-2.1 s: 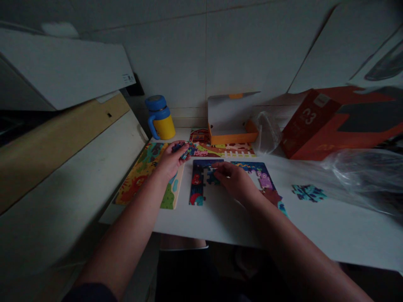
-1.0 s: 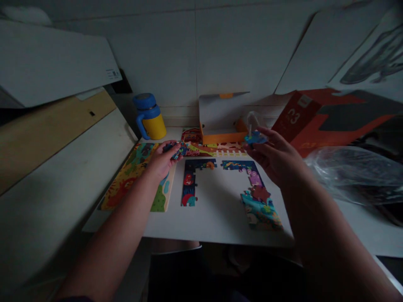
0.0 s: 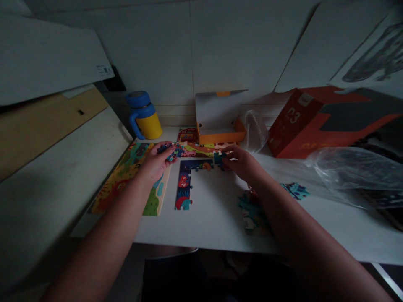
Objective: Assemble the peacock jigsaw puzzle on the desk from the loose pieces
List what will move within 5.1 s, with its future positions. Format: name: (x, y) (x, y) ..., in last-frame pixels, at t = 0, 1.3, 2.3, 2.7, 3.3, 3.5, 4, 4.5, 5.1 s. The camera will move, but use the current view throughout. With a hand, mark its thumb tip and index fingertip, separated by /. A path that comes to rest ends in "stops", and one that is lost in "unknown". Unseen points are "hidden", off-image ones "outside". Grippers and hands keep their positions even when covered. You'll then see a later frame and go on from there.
handful of puzzle pieces: (170, 153) (171, 153) (172, 153) (172, 153) (173, 154) (182, 157) (189, 160) (182, 155) (176, 155)
blue puzzle edge piece: (219, 158) (221, 157) (216, 165) (216, 164) stops
dark patterned puzzle piece: hidden hidden hidden hidden hidden hidden (201, 165) (214, 160) (202, 185)
left hand: (176, 148)/(170, 144) (176, 148)/(171, 144) (177, 149)/(172, 145) (177, 150)/(172, 145) (179, 150)/(173, 146) (188, 153)/(182, 148) (198, 158)/(195, 153) (188, 151)/(182, 147) (183, 149)/(177, 147)
right hand: (221, 160)/(223, 153) (225, 158)/(222, 153) (222, 163)/(220, 154) (219, 170)/(216, 164) (217, 167)/(214, 164) (207, 166)/(206, 160) (204, 164)/(210, 167) (212, 158)/(213, 157) (201, 184)/(209, 177)

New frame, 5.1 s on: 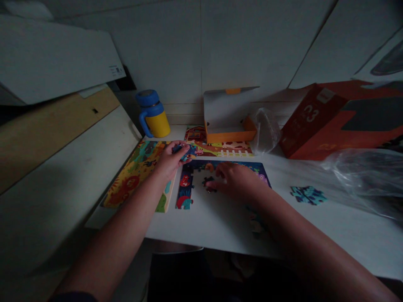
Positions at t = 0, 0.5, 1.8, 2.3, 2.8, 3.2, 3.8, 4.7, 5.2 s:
handful of puzzle pieces: (183, 153) (182, 151) (184, 153) (184, 154) (190, 157) (192, 157) (190, 157) (185, 153) (186, 152)
dark patterned puzzle piece: (209, 184) (209, 185) (196, 176) stops
navy and orange puzzle piece: hidden hidden hidden hidden hidden (206, 162) (206, 161) (215, 169) (211, 170)
left hand: (191, 147)/(184, 145) (189, 147)/(183, 145) (191, 147)/(185, 146) (191, 148)/(185, 147) (199, 155)/(196, 151) (200, 157)/(198, 152) (200, 159)/(196, 150) (191, 150)/(185, 145) (191, 151)/(185, 145)
right hand: (208, 183)/(217, 177) (214, 193)/(212, 179) (201, 180)/(196, 176) (201, 182)/(193, 178) (204, 170)/(207, 157) (206, 169)/(209, 159) (209, 163)/(215, 166) (222, 165)/(209, 161) (216, 166)/(210, 165)

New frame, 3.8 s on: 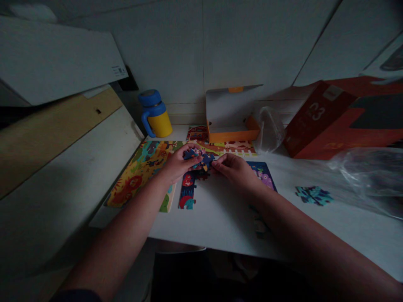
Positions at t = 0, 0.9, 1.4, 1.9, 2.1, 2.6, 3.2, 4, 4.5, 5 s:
navy and orange puzzle piece: (209, 160) (218, 168) (214, 169) (215, 168) (215, 171) (213, 176) stops
navy puzzle piece with orange stripes: hidden hidden hidden hidden hidden hidden hidden hidden (213, 160) (230, 168)
left hand: (202, 159)/(199, 150) (193, 150)/(188, 144) (194, 150)/(188, 144) (194, 150)/(188, 145) (194, 150)/(188, 145) (194, 150)/(189, 145) (195, 151)/(189, 145) (197, 153)/(191, 146) (205, 157)/(201, 151) (197, 151)/(189, 146)
right hand: (212, 162)/(218, 165) (225, 165)/(212, 161) (219, 166)/(213, 165) (222, 173)/(218, 169) (222, 172)/(215, 164) (216, 171)/(209, 171) (214, 173)/(212, 170) (213, 177)/(209, 176) (215, 162)/(219, 164) (230, 168)/(231, 163)

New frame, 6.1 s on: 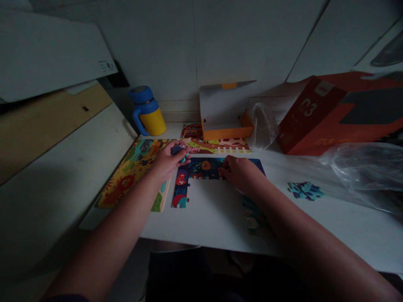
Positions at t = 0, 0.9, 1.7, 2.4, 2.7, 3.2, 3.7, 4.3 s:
handful of puzzle pieces: (181, 153) (197, 164) (197, 168) (185, 153) (183, 154) (185, 155) (185, 155) (191, 160)
navy and teal puzzle piece: hidden (215, 164) (207, 166) (242, 157) (234, 167) (233, 171) stops
pink puzzle piece: hidden hidden hidden (188, 149) (186, 149) (188, 150) (189, 150) (196, 156)
left hand: (191, 151)/(184, 145) (209, 174)/(207, 156) (209, 180)/(206, 173) (194, 152)/(192, 149) (194, 152)/(191, 149) (194, 152)/(192, 150) (196, 153)/(193, 150) (205, 162)/(202, 158)
right hand: (222, 170)/(225, 170) (205, 171)/(203, 158) (204, 171)/(206, 164) (241, 154)/(242, 149) (236, 170)/(237, 168) (236, 171)/(236, 171) (235, 170)/(233, 166) (222, 161)/(219, 154)

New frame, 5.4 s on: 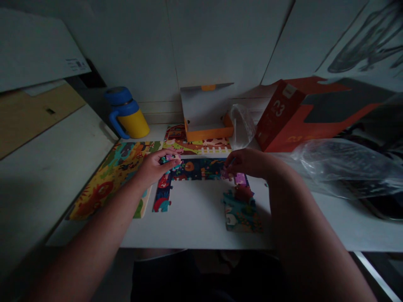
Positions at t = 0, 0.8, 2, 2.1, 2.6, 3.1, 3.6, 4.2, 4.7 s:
handful of puzzle pieces: (169, 159) (169, 161) (170, 161) (170, 160) (170, 160) (169, 159) (170, 160) (177, 167) (169, 160)
pink and teal puzzle piece: hidden hidden hidden hidden hidden hidden hidden (189, 165) (222, 160)
left hand: (184, 161)/(181, 157) (182, 161)/(181, 158) (182, 161)/(180, 158) (181, 161)/(180, 158) (181, 161)/(180, 159) (181, 161)/(181, 159) (182, 161)/(181, 159) (191, 170)/(188, 163) (182, 161)/(182, 157)
right hand: (230, 171)/(226, 169) (228, 170)/(225, 168) (225, 178)/(222, 170) (225, 177)/(222, 172) (227, 177)/(224, 173) (244, 166)/(235, 168) (238, 164)/(233, 169) (192, 168)/(197, 170) (221, 158)/(217, 157)

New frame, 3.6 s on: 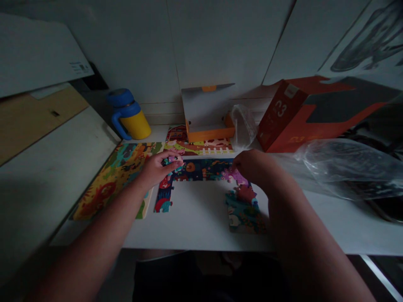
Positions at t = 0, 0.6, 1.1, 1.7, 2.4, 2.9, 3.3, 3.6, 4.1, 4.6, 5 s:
handful of puzzle pieces: (172, 161) (178, 168) (171, 161) stops
pink and teal puzzle piece: hidden (191, 166) (223, 161) (238, 188) (230, 180) (229, 178) (234, 183) (232, 186) stops
left hand: (183, 162)/(183, 159) (192, 171)/(190, 164) (184, 162)/(183, 158) (182, 162)/(181, 157) stops
right hand: (239, 165)/(234, 170) (194, 168)/(198, 171) (223, 159)/(218, 158) (245, 194)/(241, 198) (230, 178)/(229, 177) (231, 176)/(228, 175) (233, 178)/(233, 177) (232, 184)/(233, 186) (234, 186)/(235, 182) (234, 194)/(226, 185) (235, 186)/(228, 184)

